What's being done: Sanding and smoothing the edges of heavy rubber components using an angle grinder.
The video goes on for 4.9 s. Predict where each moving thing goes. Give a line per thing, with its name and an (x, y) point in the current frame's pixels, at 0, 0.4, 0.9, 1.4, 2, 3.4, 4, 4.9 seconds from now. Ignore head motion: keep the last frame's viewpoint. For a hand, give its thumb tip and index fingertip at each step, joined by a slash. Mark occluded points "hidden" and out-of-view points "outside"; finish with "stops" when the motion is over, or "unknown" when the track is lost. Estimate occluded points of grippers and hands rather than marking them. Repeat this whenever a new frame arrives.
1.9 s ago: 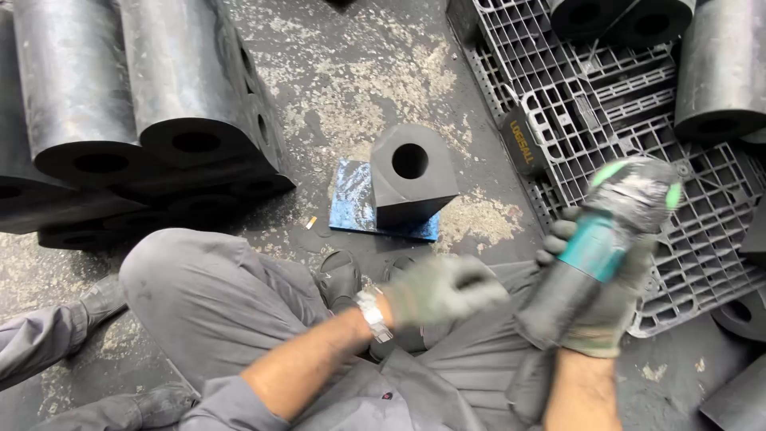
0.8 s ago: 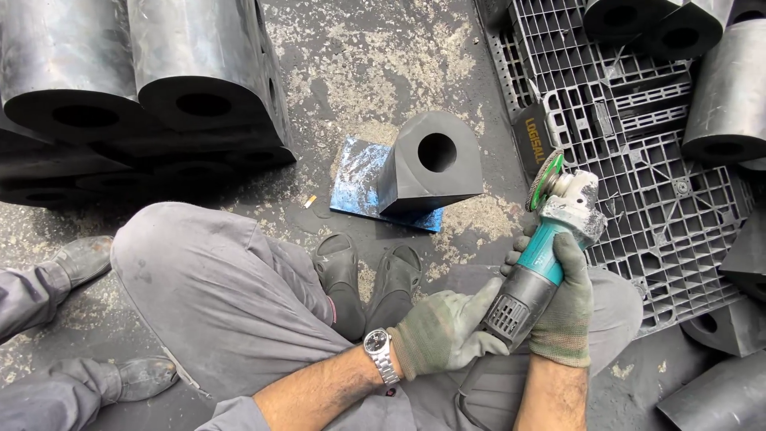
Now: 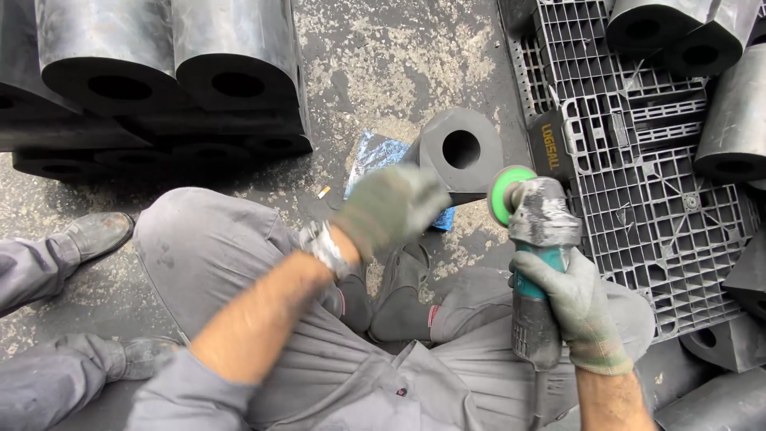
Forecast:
teal angle grinder with green disc: (539, 261) (513, 256) (504, 249) (513, 255) (511, 248) (524, 224) (548, 226) (550, 264)
left hand: (447, 201)/(434, 191) (426, 151)/(423, 123) (424, 155)/(425, 125) (424, 159)/(425, 128) (427, 160)/(426, 130) (426, 159)/(426, 128) (426, 161)/(424, 130) (440, 150)/(429, 102)
right hand: (522, 258)/(524, 257) (490, 257)/(503, 242) (479, 255)/(501, 241) (487, 258)/(505, 240) (484, 256)/(505, 233) (502, 230)/(512, 209) (523, 226)/(533, 220) (542, 290)/(538, 272)

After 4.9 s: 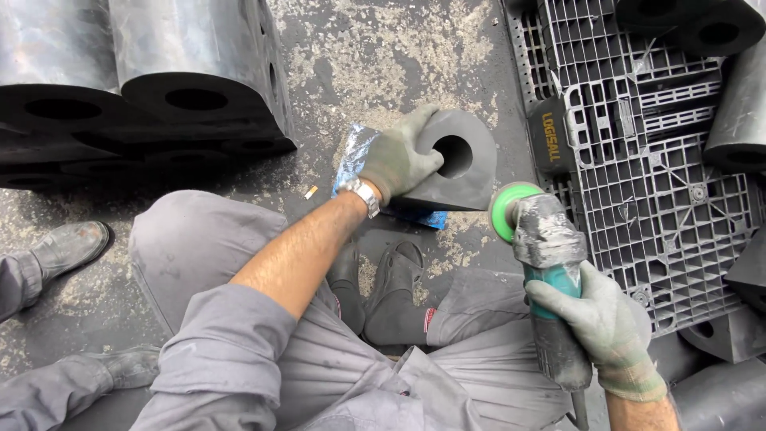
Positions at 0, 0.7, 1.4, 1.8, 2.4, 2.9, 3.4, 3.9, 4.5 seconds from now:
teal angle grinder with green disc: (549, 278) (534, 265) (507, 253) (509, 248) (511, 238) (541, 242) (554, 238) (539, 255) (564, 244)
left hand: (436, 152)/(426, 97) (441, 161)/(463, 111) (448, 127)/(463, 115) (447, 125)/(460, 115) (445, 119)/(462, 111) (443, 123)/(458, 113) (442, 126)/(458, 116) (442, 124)/(456, 116) (448, 131)/(453, 116)
right hand: (539, 305)/(536, 285) (514, 278)/(519, 254) (484, 271)/(500, 248) (489, 267)/(500, 242) (496, 258)/(500, 233) (522, 255)/(528, 239) (532, 253)/(546, 234) (519, 279)/(530, 247) (540, 260)/(551, 239)

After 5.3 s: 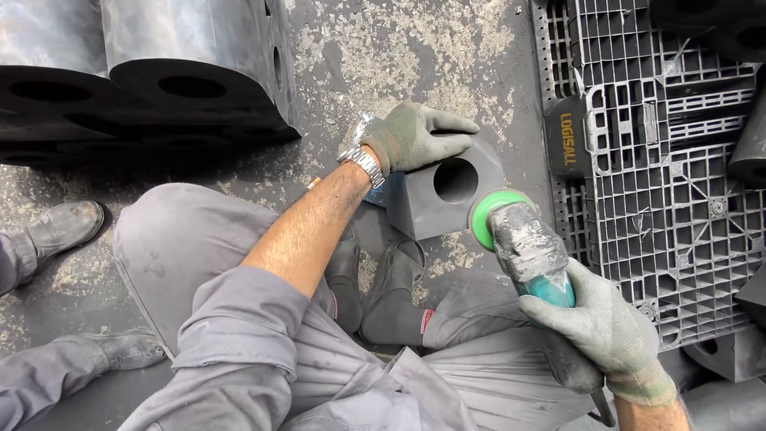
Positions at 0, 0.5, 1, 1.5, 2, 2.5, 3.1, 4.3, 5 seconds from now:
teal angle grinder with green disc: (539, 281) (540, 280) (549, 269) (561, 265) (561, 275) (530, 276) (499, 261) (507, 248) (543, 274)
black D-shaped rubber block with hole: (445, 186) (445, 186) (447, 187) (447, 186) (448, 177) (445, 172) stops
left hand: (465, 147)/(472, 130) (461, 139)/(471, 128) (460, 135)/(471, 127) (461, 136)/(469, 129) (437, 170)/(394, 101) (443, 164)/(446, 83) (452, 157)/(450, 84) (447, 135)/(450, 92) (447, 133)/(451, 90)
right hand: (518, 298)/(533, 268) (514, 293)/(529, 266) (528, 285)/(535, 259) (543, 278)/(550, 259) (544, 289)/(553, 265) (509, 292)/(520, 267) (481, 284)/(488, 257) (490, 266)/(497, 242) (528, 293)/(535, 263)

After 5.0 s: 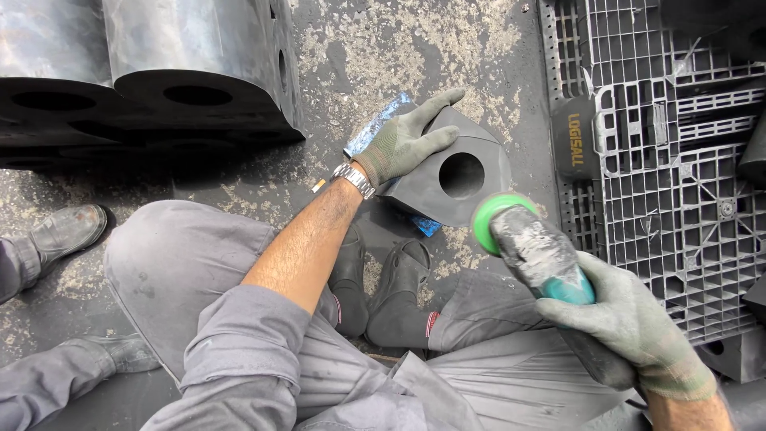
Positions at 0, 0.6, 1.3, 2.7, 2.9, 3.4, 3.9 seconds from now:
teal angle grinder with green disc: (553, 281) (531, 276) (563, 265) (505, 279) (546, 287) (551, 293) (547, 275)
left hand: (456, 135)/(460, 89) (457, 135)/(460, 91) (456, 137)/(458, 91) (445, 172)/(482, 125) (451, 173)/(481, 126) (469, 154)/(477, 128) (469, 148)/(476, 127)
right hand: (538, 301)/(545, 269) (515, 302)/(520, 267) (542, 279)/(546, 249) (490, 307)/(492, 263) (521, 305)/(534, 276) (533, 317)/(540, 280) (526, 296)/(533, 267)

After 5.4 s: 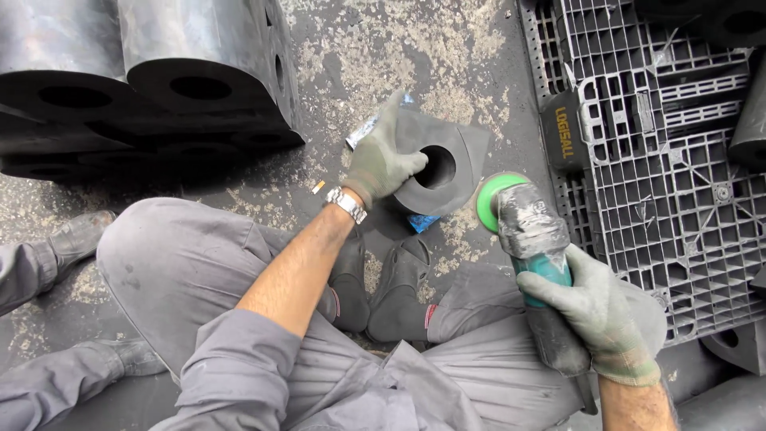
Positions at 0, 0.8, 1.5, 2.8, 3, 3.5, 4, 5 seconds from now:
teal angle grinder with green disc: (539, 266) (524, 251) (508, 244) (524, 247) (483, 237) (494, 237) (598, 259) (513, 277)
left hand: (411, 153)/(378, 88) (430, 153)/(443, 78) (438, 154)/(443, 78) (434, 109)/(442, 85) (433, 109)/(444, 87) (435, 111)/(444, 88) (445, 116)/(441, 86) (431, 164)/(465, 116)
right hand: (524, 277)/(529, 256) (505, 264)/(512, 248) (492, 263)/(497, 243) (502, 264)/(516, 244) (467, 259)/(472, 228) (478, 257)/(484, 231) (600, 255)/(589, 242) (512, 285)/(500, 271)

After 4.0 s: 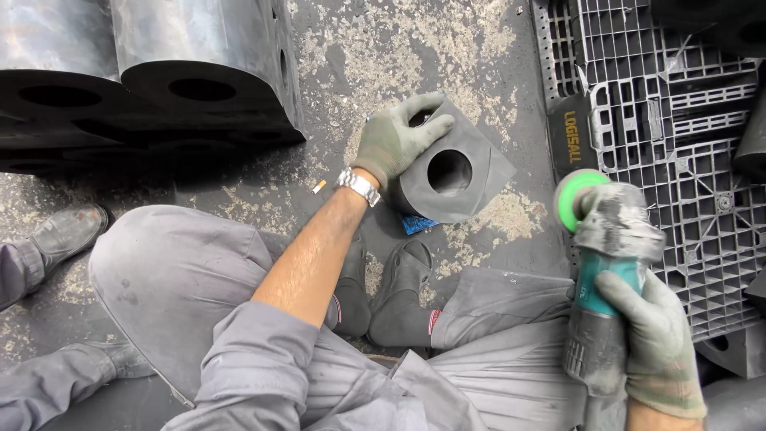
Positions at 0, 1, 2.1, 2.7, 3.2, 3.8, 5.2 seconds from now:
teal angle grinder with green disc: (606, 278) (521, 295) (486, 297) (513, 308) (507, 304) (468, 290) (462, 304)
black D-shaped rubber block with hole: (449, 166) (436, 182) (437, 181) (439, 180) (435, 180) (438, 180) (432, 184)
left hand: (454, 127)/(449, 94) (437, 175)/(473, 126) (446, 174)/(473, 127) (456, 150)/(470, 130) (456, 147)/(467, 127) (454, 142)/(467, 127) (452, 137)/(464, 130)
right hand: (609, 276)/(596, 258) (520, 305)/(506, 287) (481, 310)/(477, 286) (509, 321)/(506, 298) (502, 311)/(495, 289) (463, 306)/(459, 274) (454, 322)/(453, 293)

